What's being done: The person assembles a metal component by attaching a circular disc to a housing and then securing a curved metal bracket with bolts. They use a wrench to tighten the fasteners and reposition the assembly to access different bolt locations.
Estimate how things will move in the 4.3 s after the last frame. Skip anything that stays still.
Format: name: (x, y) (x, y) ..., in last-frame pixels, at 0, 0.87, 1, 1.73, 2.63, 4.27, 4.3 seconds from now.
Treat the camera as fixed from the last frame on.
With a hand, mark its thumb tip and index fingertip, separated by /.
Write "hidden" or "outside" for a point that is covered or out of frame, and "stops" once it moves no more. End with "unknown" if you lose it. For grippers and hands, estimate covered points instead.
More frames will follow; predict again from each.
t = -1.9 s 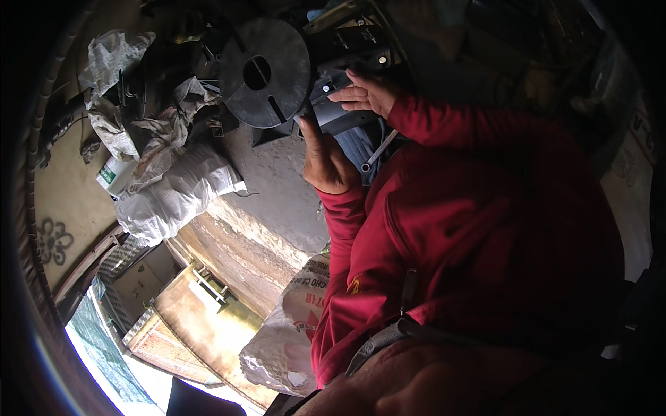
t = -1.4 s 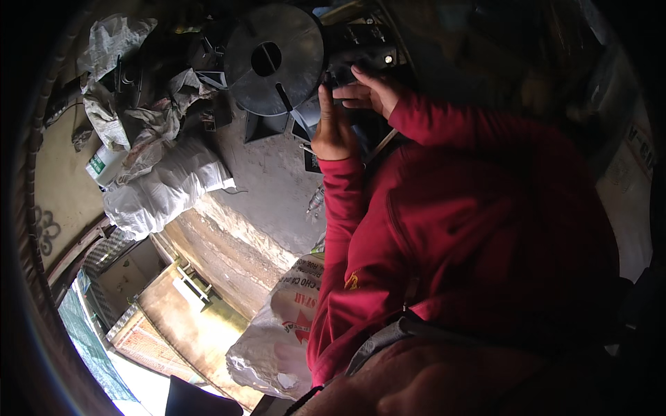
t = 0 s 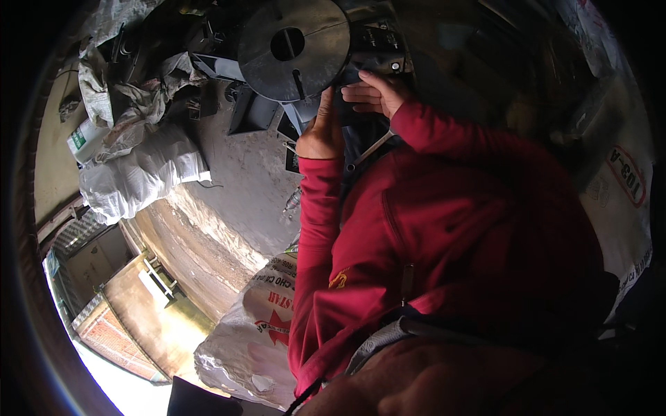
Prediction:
black horn-shaped housing with slotted disc: (335, 57) (341, 52) (329, 54) (348, 58) (296, 85) (349, 74) (348, 75)
cordless drill: (295, 200) (295, 200) (295, 200) (296, 192) (260, 141) (112, 51) (109, 65)
left hand: (330, 118)/(323, 88) (284, 184)/(283, 186) (314, 195)/(311, 198) (312, 187)/(316, 192) (256, 175)/(249, 159) (253, 177)/(246, 144) (247, 185)/(239, 147)
right hand: (363, 72)/(348, 86) (329, 73)/(314, 92) (324, 72)/(308, 94) (329, 82)/(311, 101) (308, 85)/(291, 95) (324, 132)/(315, 138) (327, 135)/(319, 140)

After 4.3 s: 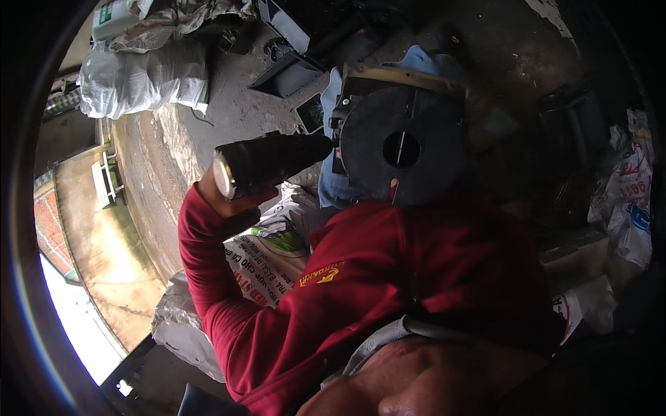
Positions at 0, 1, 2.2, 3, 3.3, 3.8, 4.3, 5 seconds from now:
black horn-shaped housing with slotted disc: (401, 127) (383, 174) (368, 185) (357, 190) (355, 184) (384, 139) (389, 137) (405, 113)
cordless drill: (268, 163) (291, 66) (319, 69) (319, 75) (324, 75) (404, 36) (506, 105) (537, 155)
left hand: (272, 198)/(280, 158) (265, 160)/(280, 129) (266, 154)/(283, 113) (259, 150)/(279, 111) (258, 148)/(280, 110) (297, 90)/(350, 45) (366, 100)/(437, 83) (403, 140)/(460, 109)
right hand: (353, 169)/(342, 167) (351, 117)/(330, 107) (347, 120)/(327, 110) (344, 123)/(319, 109) (348, 123)/(316, 111) (442, 104)/(428, 99) (435, 126)/(420, 115) (432, 122)/(417, 108)

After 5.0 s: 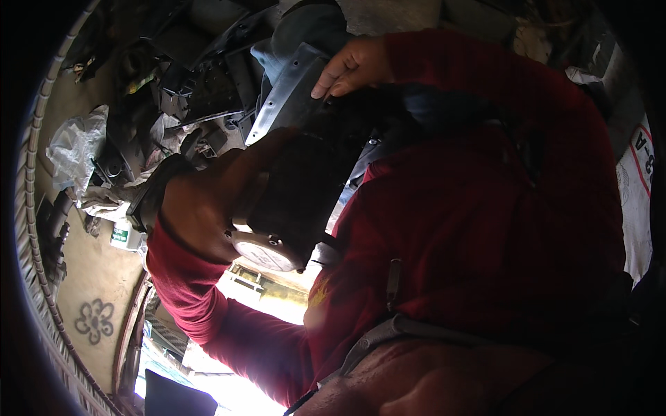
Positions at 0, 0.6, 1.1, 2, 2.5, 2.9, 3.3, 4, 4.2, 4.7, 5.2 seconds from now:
black horn-shaped housing with slotted disc: (312, 112) (305, 103) (308, 151) (305, 166) (301, 171) (296, 168) (297, 167) (301, 172) (300, 168) (324, 131) (326, 126)
cordless drill: (291, 196) (348, 197) (256, 359) (413, 349) (463, 321) (475, 315) (472, 314) (475, 316) (440, 344) (330, 293) (316, 236)
left hand: (285, 212)/(284, 130) (296, 219)/(297, 136) (231, 293)/(224, 284) (362, 244)/(340, 230) (371, 246)/(346, 227) (362, 241)/(346, 227) (370, 241)/(352, 223) (363, 234)/(351, 215) (356, 237)/(342, 220) (350, 249)/(339, 232) (320, 224)/(314, 196)
right hand: (333, 96)/(314, 96) (332, 99)/(318, 101) (364, 101)/(384, 110) (354, 126)/(351, 135) (353, 129)/(346, 137) (351, 125)/(346, 136) (351, 125)/(345, 142) (355, 125)/(349, 138) (352, 118)/(349, 129) (371, 58)/(361, 48) (369, 122)/(315, 98)

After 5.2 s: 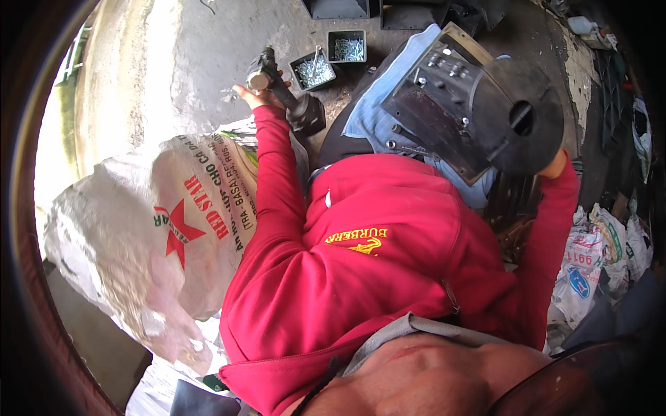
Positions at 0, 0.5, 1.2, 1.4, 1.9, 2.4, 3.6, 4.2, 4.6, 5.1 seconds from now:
black horn-shaped housing with slotted disc: (468, 104) (473, 107) (500, 128) (490, 138) (480, 135) (472, 121) (465, 121) (475, 119) (475, 124) (464, 115)
cordless drill: (273, 83) (293, 100) (326, 111) stops
silver combination wrench: (409, 149) (409, 149) (409, 149) (407, 155) (402, 171) hidden (323, 60) (318, 65) stops
dark socket wrench: (411, 136) (411, 136) (411, 136) (403, 144) (383, 164) hidden hidden hidden hidden hidden
left hand: (232, 84)/(264, 66) (283, 91)/(286, 91) (267, 63)/(253, 65) (408, 139)/(414, 129) (389, 175)/(398, 164) (418, 125)/(433, 116) (319, 76)/(314, 77) (312, 72)/(309, 71) (305, 74)/(302, 73) (301, 44)/(300, 41)
right hand: (502, 152)/(508, 111) (497, 104)/(488, 95) (536, 98)/(540, 74) (521, 88)/(525, 67) (527, 79)/(525, 59) (522, 72)/(519, 54) (472, 141)/(485, 127) (476, 152)/(497, 138) (469, 155)/(489, 139) (460, 132)/(479, 118)

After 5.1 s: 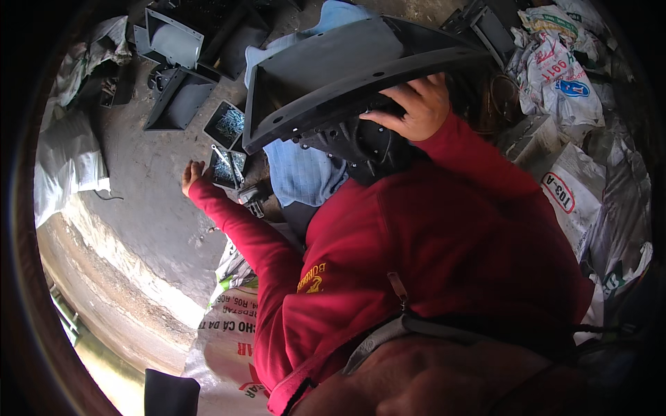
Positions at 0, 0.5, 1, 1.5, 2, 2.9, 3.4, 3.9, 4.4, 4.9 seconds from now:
black horn-shaped housing with slotted disc: (354, 96) (358, 84) (354, 79) (356, 81) (356, 82) (359, 89) (359, 85) stops
left hand: (195, 163)/(193, 161) (341, 102)/(340, 85) (355, 98)/(351, 66) (351, 123)/(347, 96) (357, 136)/(343, 98) (355, 137)/(350, 106) (356, 130)/(347, 98) (360, 131)/(356, 97) (348, 132)/(341, 101) (359, 136)/(351, 98)

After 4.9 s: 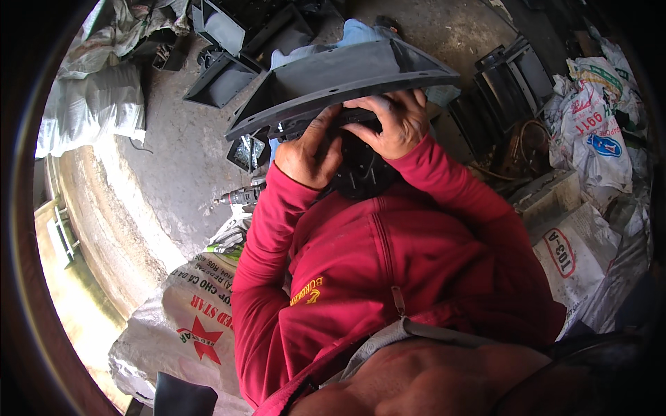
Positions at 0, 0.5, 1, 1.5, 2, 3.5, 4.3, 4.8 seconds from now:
black horn-shaped housing with slotted disc: (343, 92) (345, 93) (345, 89) (345, 90) (342, 94) (340, 105) (328, 99) (332, 96)
silver combination wrench: (249, 148) (249, 148) (249, 148) hidden hidden (246, 143) (271, 195) (259, 140)
left hand: (337, 143)/(334, 107) (336, 137)/(341, 105) (329, 134)/(330, 104) (324, 132)/(330, 106) (313, 130)/(326, 108) (257, 152)/(252, 155) (259, 204)/(280, 184) (277, 130)/(282, 121)
right hand: (352, 124)/(353, 96) (352, 124)/(357, 98) (351, 124)/(359, 93) (350, 123)/(360, 93) (350, 123)/(361, 95) (356, 128)/(348, 108) (345, 119)/(334, 92) (344, 122)/(336, 92)

